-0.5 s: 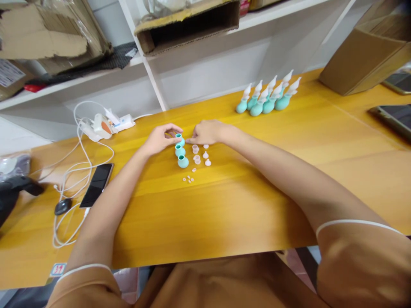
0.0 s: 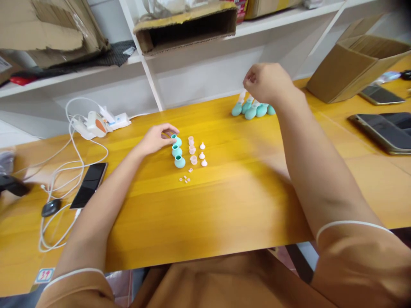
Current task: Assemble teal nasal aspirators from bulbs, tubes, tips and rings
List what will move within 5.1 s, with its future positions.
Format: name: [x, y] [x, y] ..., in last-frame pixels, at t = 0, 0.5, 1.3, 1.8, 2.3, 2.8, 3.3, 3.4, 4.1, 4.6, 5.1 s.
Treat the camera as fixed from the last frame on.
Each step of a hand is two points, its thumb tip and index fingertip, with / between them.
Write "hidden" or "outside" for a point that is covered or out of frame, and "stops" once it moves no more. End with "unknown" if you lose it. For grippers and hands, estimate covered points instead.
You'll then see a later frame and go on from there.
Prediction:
teal bulb: [237, 110] [237, 110] [177, 144] [179, 173] [179, 174] [179, 173] [179, 171] [179, 171] hidden hidden [171, 166]
clear tube: [241, 99] [241, 99] [186, 133] [188, 170] [185, 172] [186, 173] [189, 169] [189, 169] [184, 180] [186, 181] [179, 162]
white pointed tip: hidden hidden [192, 124] [195, 169] [203, 169] [199, 174] [199, 174] [199, 175] [198, 172] [198, 171] [205, 133]
left hand: [179, 142]/[178, 135] [174, 134]/[174, 127] [200, 140]/[186, 144] [196, 178]/[188, 178] [188, 179]/[183, 178] [187, 182]/[183, 177] [204, 178]/[190, 175] [202, 178]/[191, 176] [178, 181]/[178, 182] [185, 183]/[181, 183] [178, 167]/[178, 168]
right hand: [248, 81]/[246, 82] [242, 91]/[238, 89] [173, 106]/[200, 127] [192, 158]/[202, 172] [202, 161]/[203, 171] [197, 167]/[201, 172] [200, 161]/[206, 180] [200, 163]/[207, 182] [193, 171]/[200, 176] [198, 161]/[202, 172] [198, 127]/[210, 137]

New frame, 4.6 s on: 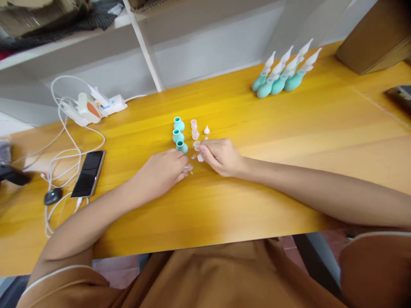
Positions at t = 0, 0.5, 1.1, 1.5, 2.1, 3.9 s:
teal bulb: hidden [170, 152] [157, 135] [169, 113] [163, 104] hidden
clear tube: [187, 169] [181, 148] [170, 126] [188, 99] hidden [193, 113]
white pointed tip: [200, 157] [209, 115] [204, 115] stops
teal bulb: [264, 90] [264, 90] [264, 90] [264, 90] [264, 90] [183, 86]
clear tube: [272, 78] [272, 78] [272, 78] [272, 78] [272, 78] [198, 66]
white pointed tip: [277, 68] [277, 68] [277, 68] [277, 68] [277, 68] [207, 50]
left hand: [186, 171]/[182, 171] [178, 154]/[178, 155] [174, 132]/[170, 124] [188, 116]/[178, 91] [174, 90]/[170, 94] [209, 69]/[200, 68]
right hand: [200, 147]/[205, 159] [201, 108]/[214, 119] [198, 97]/[210, 112] unknown

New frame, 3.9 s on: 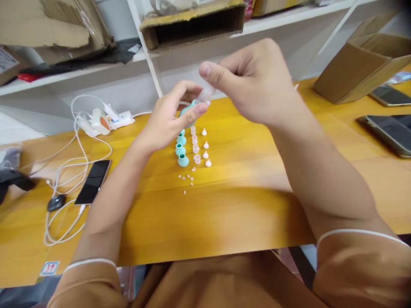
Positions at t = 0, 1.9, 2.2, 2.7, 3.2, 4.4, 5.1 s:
teal bulb: [188, 111] hidden [161, 137] [155, 134] [162, 154] hidden [176, 151]
clear tube: [201, 99] hidden [157, 124] [154, 118] [171, 149] [181, 156] [185, 142]
white pointed tip: [208, 91] [202, 126] [200, 129] [199, 131] [194, 112] [218, 129] [213, 130]
right hand: [197, 70]/[212, 105] [186, 120]/[214, 124] [173, 105]/[199, 133] [171, 111]/[194, 135] [183, 107]/[196, 120] [211, 129]/[218, 129] unknown

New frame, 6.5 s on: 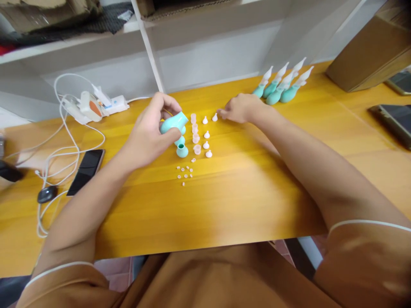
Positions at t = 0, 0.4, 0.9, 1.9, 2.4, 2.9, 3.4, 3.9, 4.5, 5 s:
teal bulb: [173, 125] [187, 120] [236, 90] [241, 108] stops
teal bulb: [274, 98] [274, 98] [274, 98] [274, 98] [274, 98] [274, 98] [274, 98] [205, 148] [175, 145] [171, 151]
clear tube: [282, 87] [282, 87] [282, 87] [282, 87] [282, 87] [282, 87] [282, 87] [216, 131] [184, 142] [182, 149]
white pointed tip: [288, 80] [288, 80] [288, 80] [288, 80] [288, 80] [288, 80] [263, 94] [223, 119] [192, 139] [191, 146]
left hand: [179, 129]/[178, 114] [198, 135]/[184, 110] [182, 130]/[188, 128] [138, 111]/[141, 116] [143, 118]/[142, 122] [139, 121]/[145, 125] [138, 119]/[146, 122] [202, 142]/[193, 123] [192, 148]/[191, 146] [194, 160]/[184, 157]
right hand: [218, 111]/[226, 116] [194, 90]/[217, 117] [224, 90]/[249, 97] unknown

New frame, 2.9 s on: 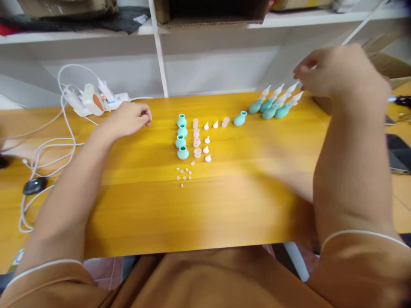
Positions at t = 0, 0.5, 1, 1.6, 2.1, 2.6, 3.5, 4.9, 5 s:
teal bulb: [269, 113] [269, 113] [209, 152] [178, 147] [174, 152] [168, 148] [154, 140] [142, 129] [152, 137]
clear tube: [279, 104] [279, 104] [221, 137] [188, 144] [185, 150] [182, 170] [169, 136] [159, 124] [168, 132]
white pointed tip: [286, 96] [263, 108] [231, 126] [200, 142] [198, 148] [206, 150] [208, 143] [186, 166] [193, 154]
left hand: [143, 120]/[148, 124] [143, 118]/[150, 121] [209, 145]/[200, 127] [196, 151]/[195, 149] [198, 162]/[188, 158] [181, 173]/[176, 178] [183, 144]/[170, 144] [174, 134]/[161, 134] [188, 145]/[171, 142]
right hand: [301, 73]/[297, 75] [279, 95]/[283, 94] [225, 115]/[230, 116] [191, 133]/[205, 148] [196, 134]/[200, 157] [199, 129]/[218, 154] [198, 126]/[209, 154] [179, 155]/[197, 168] [186, 142]/[203, 161]

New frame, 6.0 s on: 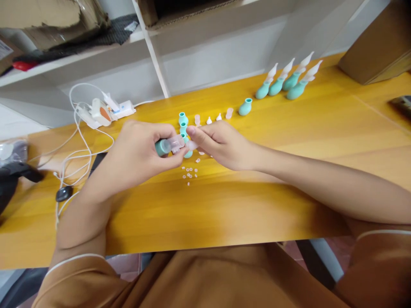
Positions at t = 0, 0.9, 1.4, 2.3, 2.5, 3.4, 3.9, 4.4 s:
teal bulb: [162, 148] [163, 150] [164, 151] [162, 146] [163, 146] [168, 140] [175, 143] [177, 139]
clear tube: [176, 143] [182, 174] [173, 149] [176, 142] [177, 142] [180, 135] [191, 135] [193, 132]
white pointed tip: [191, 145] [198, 143] [198, 139] [195, 148] [196, 149] [229, 120] [222, 131] hidden
left hand: [183, 149]/[173, 156] [176, 174]/[171, 179] [181, 157]/[169, 158] [196, 155]/[181, 154] [197, 156]/[181, 155] [196, 143]/[187, 146] [191, 147]/[194, 141] [198, 145]/[195, 121]
right hand: [184, 128]/[199, 153] [188, 131]/[214, 144] [188, 123]/[205, 145] [188, 129]/[202, 155] [185, 128]/[201, 156] [223, 114]/[235, 115] [215, 124]/[226, 126] [195, 127]/[222, 140]

